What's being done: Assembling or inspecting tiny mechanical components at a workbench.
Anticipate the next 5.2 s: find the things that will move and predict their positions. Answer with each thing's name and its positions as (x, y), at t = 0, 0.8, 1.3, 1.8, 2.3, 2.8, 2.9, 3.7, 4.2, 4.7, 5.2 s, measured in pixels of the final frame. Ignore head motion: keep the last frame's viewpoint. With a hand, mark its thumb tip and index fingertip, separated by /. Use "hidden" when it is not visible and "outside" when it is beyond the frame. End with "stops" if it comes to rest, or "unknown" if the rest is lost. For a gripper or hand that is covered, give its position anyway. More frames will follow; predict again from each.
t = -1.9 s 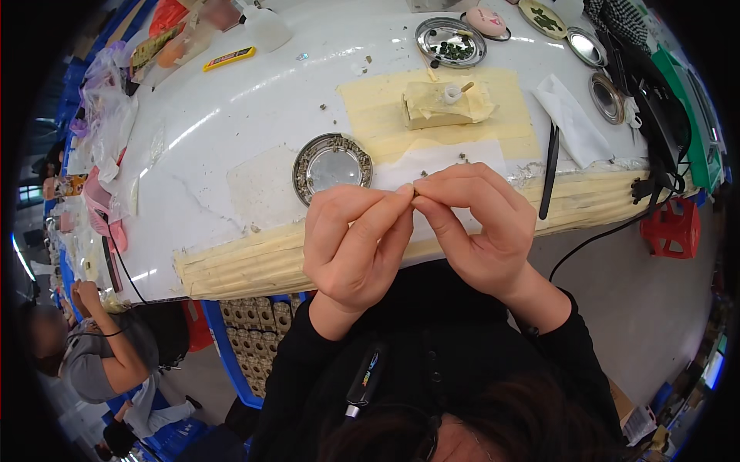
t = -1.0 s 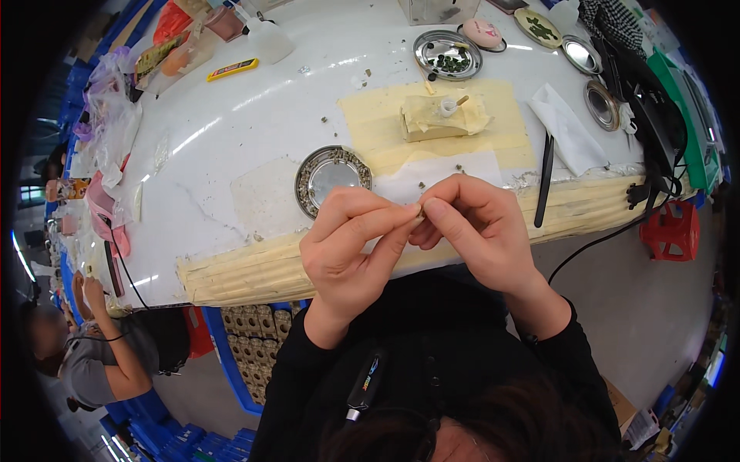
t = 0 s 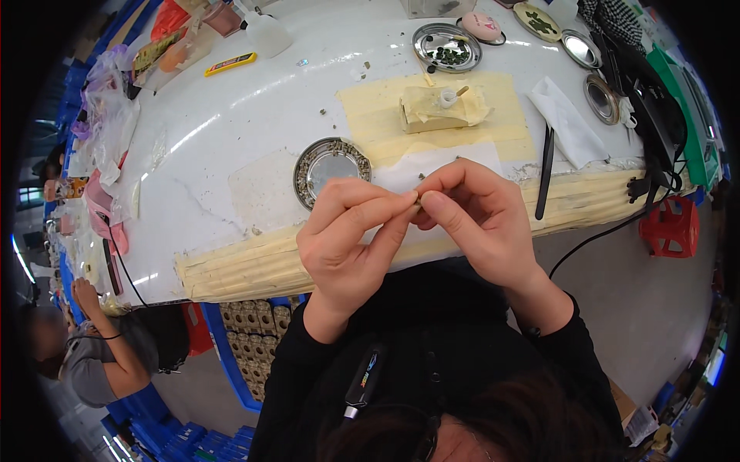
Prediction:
tiny metal component: (419, 200) (410, 217) (415, 199) (412, 197) (417, 209) (411, 201) (409, 201) (405, 198) (408, 201) stops
left hand: (406, 210)/(406, 194) (406, 228)/(399, 210) (406, 208)/(407, 196) (404, 205)/(405, 192) (406, 217)/(403, 206) (402, 209)/(400, 198) (402, 205)/(403, 196) (398, 207)/(400, 197) (402, 206)/(400, 195) (402, 212)/(401, 198) (403, 212)/(397, 198)
right hand: (425, 203)/(420, 196) (424, 207)/(409, 214) (425, 200)/(421, 195) (420, 202)/(424, 198) (428, 194)/(412, 202) (424, 197)/(414, 198) (417, 206)/(418, 200) (418, 202)/(415, 197) (416, 208)/(422, 199) (424, 200)/(415, 201) (425, 196)/(411, 201)

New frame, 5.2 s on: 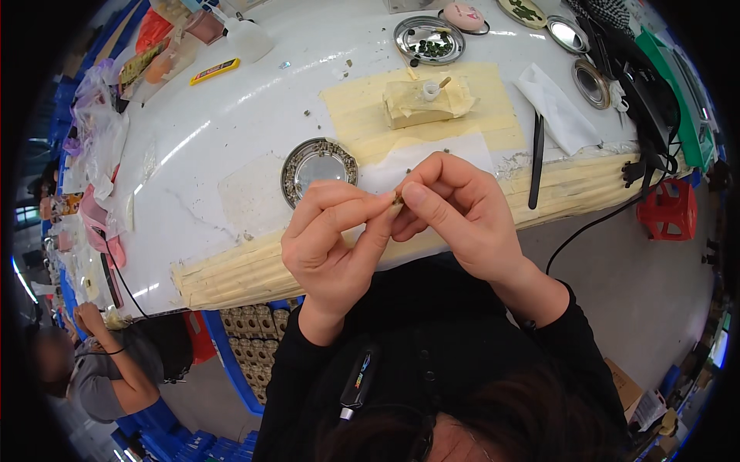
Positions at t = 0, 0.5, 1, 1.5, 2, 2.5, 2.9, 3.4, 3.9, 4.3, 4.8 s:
tiny metal component: (398, 200) (398, 197) (407, 203) (396, 196) (404, 197) (403, 206) (403, 212) (403, 257) (408, 258) (424, 267) (415, 253)
left hand: (391, 209)/(383, 195) (392, 206)/(384, 196) (397, 213)/(395, 200) (391, 202)/(387, 191) (394, 205)/(391, 195) (394, 213)/(389, 202) (394, 220)/(391, 208) (392, 260)/(397, 249) (392, 259)/(402, 257) (415, 266)/(417, 264) (404, 255)/(406, 246)
right hand: (411, 192)/(398, 198) (409, 193)/(407, 196) (414, 190)/(404, 201) (406, 199)/(408, 193) (411, 200)/(407, 200) (417, 192)/(405, 205) (413, 205)/(402, 212) (410, 259)/(410, 245) (417, 262)/(423, 248) (430, 256)/(418, 258) (423, 259)/(408, 251)

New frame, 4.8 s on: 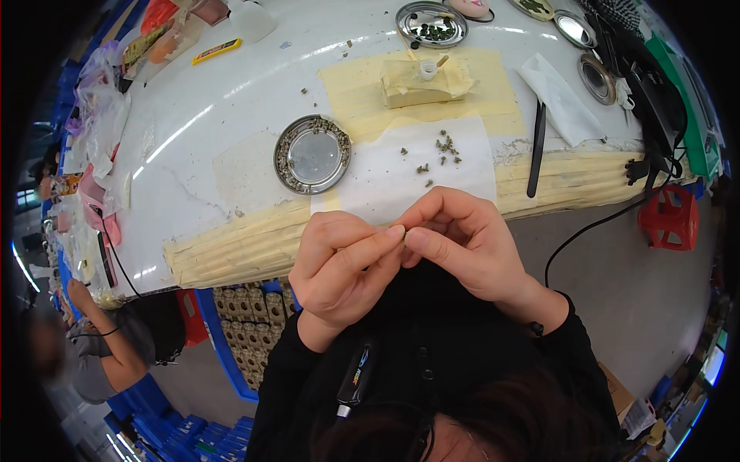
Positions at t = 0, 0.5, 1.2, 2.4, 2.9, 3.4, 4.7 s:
tiny metal component: (406, 233) (396, 231) (384, 225) (400, 224) (390, 221) (381, 219) (413, 222)
left hand: (396, 236)/(397, 225) (385, 240)/(379, 229) (375, 234)/(370, 224) (386, 230)/(380, 219) unknown
right hand: (413, 239)/(399, 231) (412, 237)/(397, 228) (402, 227)/(387, 223) unknown

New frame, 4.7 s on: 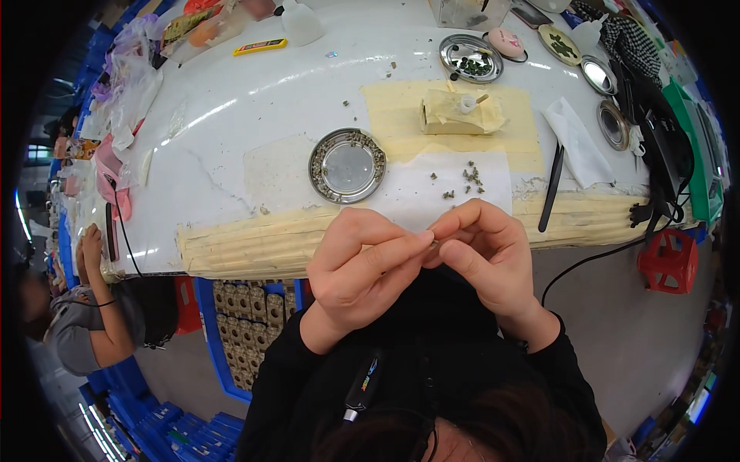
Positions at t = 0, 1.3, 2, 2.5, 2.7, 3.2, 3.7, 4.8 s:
tiny metal component: (435, 243) (438, 247) (437, 231) (439, 176) stops
tiny metal component: hidden hidden hidden hidden hidden hidden (361, 152) (426, 211)
left hand: (417, 249)/(426, 234) (422, 255)/(429, 242) (420, 235)/(426, 224) (398, 196)/(399, 188) (347, 155)/(340, 144) (349, 159)/(348, 149) (352, 160)/(352, 150) (415, 219)/(424, 209)
right hand: (445, 244)/(436, 233) (445, 251)/(447, 223) (450, 234)/(458, 205) (513, 203)/(516, 190) (512, 200)/(514, 187) (506, 202)/(509, 190) (503, 203)/(506, 191) (439, 214)/(429, 190)

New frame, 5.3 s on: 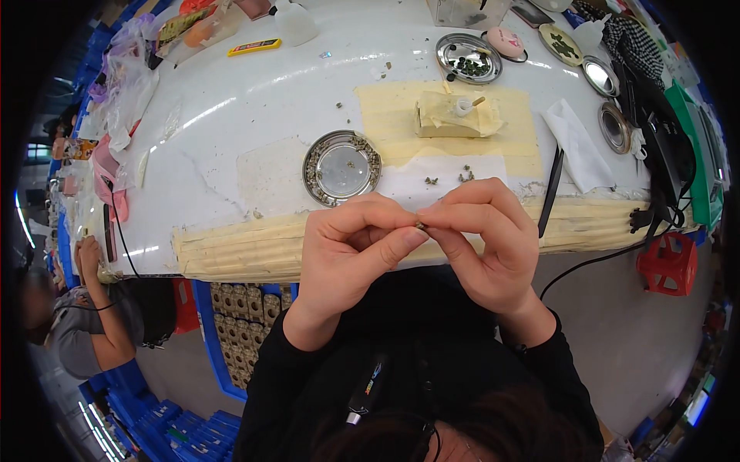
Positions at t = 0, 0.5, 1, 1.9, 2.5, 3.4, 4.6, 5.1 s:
tiny metal component: (421, 225) (417, 222) (425, 222) (428, 224) (427, 223) (443, 181) stops
left hand: (413, 238)/(417, 225) (408, 229)/(405, 216) (407, 231)/(409, 216) (413, 230)/(418, 213) (408, 230)/(413, 216) (339, 166)/(344, 150) (410, 228)/(412, 207) (407, 230)/(409, 210)
right hand: (432, 226)/(426, 209) (427, 227)/(420, 212) (434, 220)/(429, 213) (440, 219)/(425, 219) (436, 221)/(430, 218) (466, 190)/(471, 187) (433, 215)/(420, 221) (435, 217)/(420, 223)

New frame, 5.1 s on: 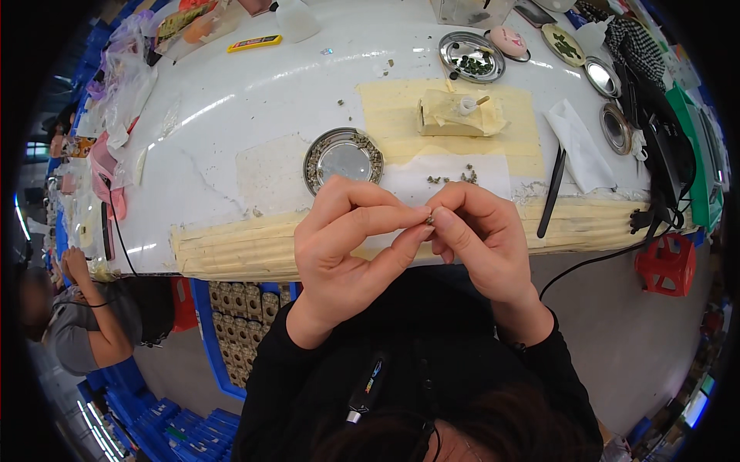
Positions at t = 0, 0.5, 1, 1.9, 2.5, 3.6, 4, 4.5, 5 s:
tiny metal component: (429, 219) (422, 212) (422, 213) (420, 220) (424, 232) (420, 217) (427, 221) (431, 191) (424, 188)
right hand: (438, 216)/(423, 222) (450, 210)/(430, 213) (440, 220)/(423, 212) (439, 225)/(422, 218) (434, 229)/(423, 228) (438, 222)/(421, 211) (442, 218)/(420, 216) (505, 152)/(507, 139) (500, 111)/(508, 106)

